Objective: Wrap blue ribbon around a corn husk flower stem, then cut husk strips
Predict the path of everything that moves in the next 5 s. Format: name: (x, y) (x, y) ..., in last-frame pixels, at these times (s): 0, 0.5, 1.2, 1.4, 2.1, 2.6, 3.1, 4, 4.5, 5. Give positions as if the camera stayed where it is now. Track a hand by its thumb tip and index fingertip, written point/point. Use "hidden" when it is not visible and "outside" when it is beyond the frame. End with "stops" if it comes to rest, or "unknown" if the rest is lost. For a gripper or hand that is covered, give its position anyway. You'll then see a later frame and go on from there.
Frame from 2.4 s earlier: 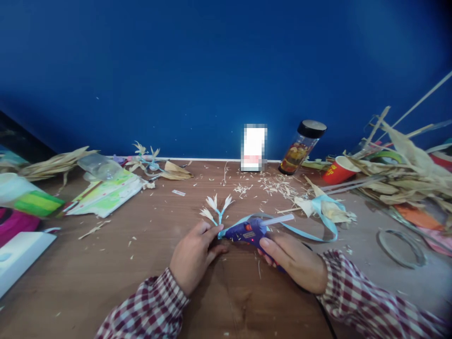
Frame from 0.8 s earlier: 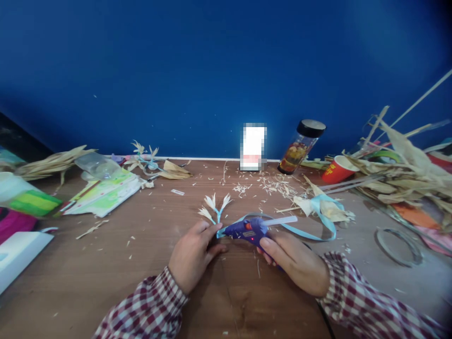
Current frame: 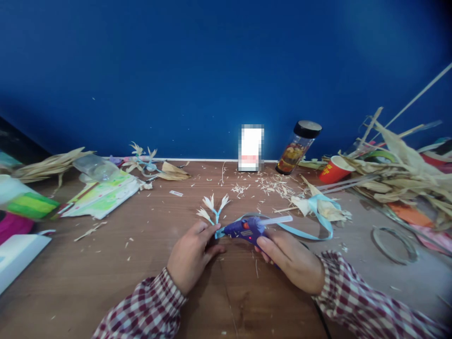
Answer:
blue hot glue gun: (251, 231) (248, 230) (251, 233) (249, 234) (395, 237) (413, 253) stops
left hand: (223, 245)/(223, 226) (224, 246)/(223, 227) (224, 246)/(223, 227) (223, 245)/(222, 227) (225, 247)/(221, 225) (224, 245)/(222, 226) (222, 245)/(223, 227) (222, 224)/(218, 222) (220, 223)/(217, 226) (218, 227)/(213, 231)
right hand: (259, 238)/(260, 254) (256, 237)/(258, 252) (260, 241)/(261, 255) (261, 242)/(261, 255) (395, 249)/(406, 246) (422, 263)/(425, 240) (218, 214)/(224, 221) (219, 213)/(225, 218) (224, 210)/(220, 216) (224, 228)/(224, 232)

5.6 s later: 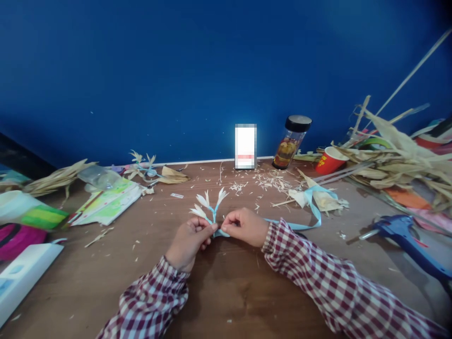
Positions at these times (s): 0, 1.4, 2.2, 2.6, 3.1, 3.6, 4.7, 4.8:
corn husk flower with blue-wrapped stem: (214, 214) (214, 220) (216, 219) (220, 216) (234, 207) (222, 211) (218, 212) (216, 212)
long light blue ribbon: (295, 226) (283, 224) (286, 225) (300, 228) (303, 228) (297, 228) (284, 225) (284, 225)
left hand: (221, 225)/(210, 228) (228, 235)/(218, 234) (230, 226)/(216, 229) (233, 225)/(220, 224) (227, 216)/(230, 219) (228, 221)/(226, 222) (225, 220)/(222, 220) (225, 219)/(221, 220)
right hand: (224, 228)/(224, 233) (228, 237)/(225, 241) (226, 236)/(229, 240) (228, 222)/(229, 221) (235, 207)/(234, 211) (227, 225)/(232, 227) (229, 235)/(230, 234) (229, 235)/(229, 234)

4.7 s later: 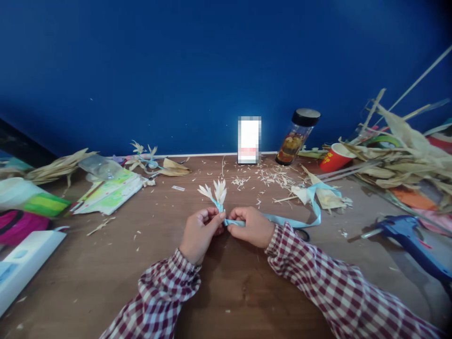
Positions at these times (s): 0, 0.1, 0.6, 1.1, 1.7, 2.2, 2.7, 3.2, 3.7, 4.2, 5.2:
corn husk flower with blue-wrapped stem: (220, 206) (218, 206) (223, 203) (222, 201) (233, 201) (232, 204) (225, 204) (230, 205) stops
left hand: (226, 214)/(223, 214) (226, 213)/(222, 214) (225, 212)/(224, 215) (227, 214)/(225, 215) (230, 216)/(229, 218) (235, 220)/(234, 225) (229, 217)/(228, 221) (229, 217)/(225, 217) (229, 220)/(225, 217) (233, 221)/(229, 210) (229, 216)/(229, 209)
right hand: (230, 229)/(231, 228) (230, 229)/(230, 228) (226, 221)/(231, 224) (225, 223)/(227, 222) (232, 208)/(236, 212) (229, 211)/(232, 214) (229, 217)/(231, 220) (228, 225)/(229, 223) (229, 224)/(229, 221) (231, 213)/(233, 219) (230, 220)/(225, 222)

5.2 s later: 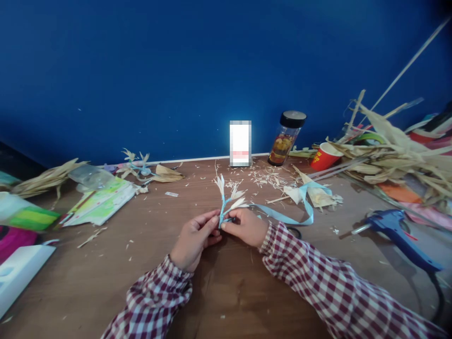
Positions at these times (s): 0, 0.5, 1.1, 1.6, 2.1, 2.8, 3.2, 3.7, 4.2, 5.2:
corn husk flower with blue-wrapped stem: (223, 209) (218, 210) (216, 211) (216, 208) (213, 209) (210, 211) (213, 213) (215, 212) (210, 208) (218, 212)
left hand: (221, 220)/(222, 213) (220, 218)/(220, 215) (221, 220)/(221, 219) (221, 220)/(221, 216) (220, 221)/(223, 221) (221, 224)/(211, 227) (223, 229)/(215, 230) (224, 227)/(216, 223) (219, 222)/(214, 220) (226, 227)/(221, 223)
right hand: (223, 224)/(219, 226) (222, 224)/(219, 225) (228, 224)/(224, 219) (223, 226)/(221, 222) (224, 229)/(221, 225) (225, 226)/(223, 224) (227, 229)/(225, 224) (224, 221)/(219, 222) (225, 221)/(222, 227) (224, 206)/(223, 213)

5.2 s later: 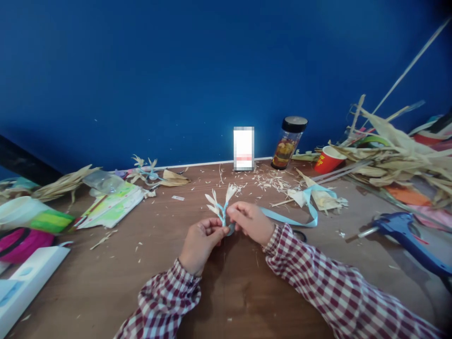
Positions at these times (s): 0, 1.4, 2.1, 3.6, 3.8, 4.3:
left hand: (231, 229)/(226, 226) (233, 230)/(232, 239) (233, 233)/(231, 239) (230, 226)/(230, 224) stops
right hand: (229, 209)/(228, 215) (228, 215)/(231, 221) (228, 213)/(228, 218) (230, 231)/(228, 230) stops

